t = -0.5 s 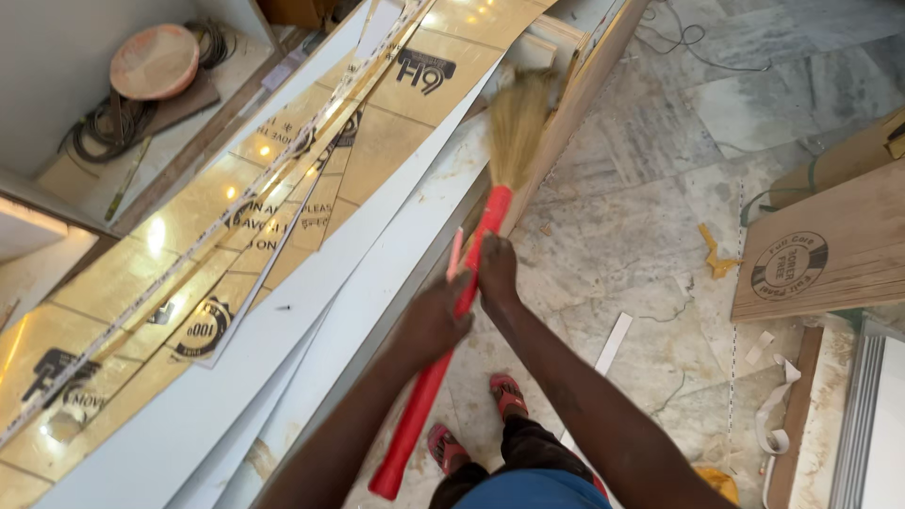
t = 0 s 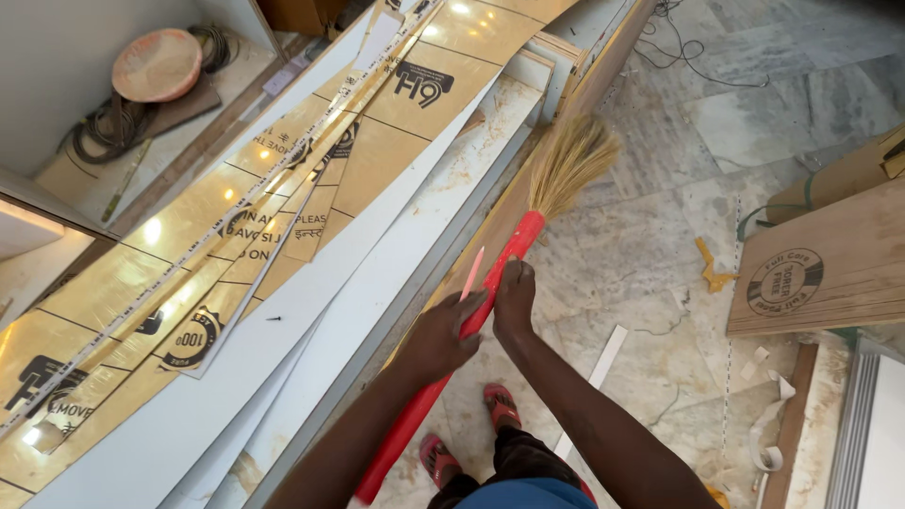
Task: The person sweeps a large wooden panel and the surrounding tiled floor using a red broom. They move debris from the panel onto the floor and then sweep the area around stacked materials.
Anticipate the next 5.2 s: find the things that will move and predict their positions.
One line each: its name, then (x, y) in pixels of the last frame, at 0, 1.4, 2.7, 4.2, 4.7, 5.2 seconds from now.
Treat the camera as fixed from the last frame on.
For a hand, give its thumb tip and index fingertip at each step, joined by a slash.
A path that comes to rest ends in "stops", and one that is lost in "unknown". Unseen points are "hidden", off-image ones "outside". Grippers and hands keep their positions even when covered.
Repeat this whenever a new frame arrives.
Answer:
red-handled grass broom: (498, 276) (505, 278) (468, 294) (533, 287) (509, 455) (569, 249)
pink pencil: (471, 279) (486, 280) (451, 285) (432, 416) (391, 486) (389, 483)
left hand: (476, 341)/(479, 293) (491, 337)/(497, 297) (468, 336)/(468, 298) (466, 449)/(454, 419) (427, 488)/(423, 474) (435, 482)/(429, 472)
right hand: (513, 262)/(501, 276) (514, 262)/(505, 278) (481, 262)/(472, 273) (517, 282)/(526, 279) (525, 464)/(491, 431) (599, 297)/(571, 279)

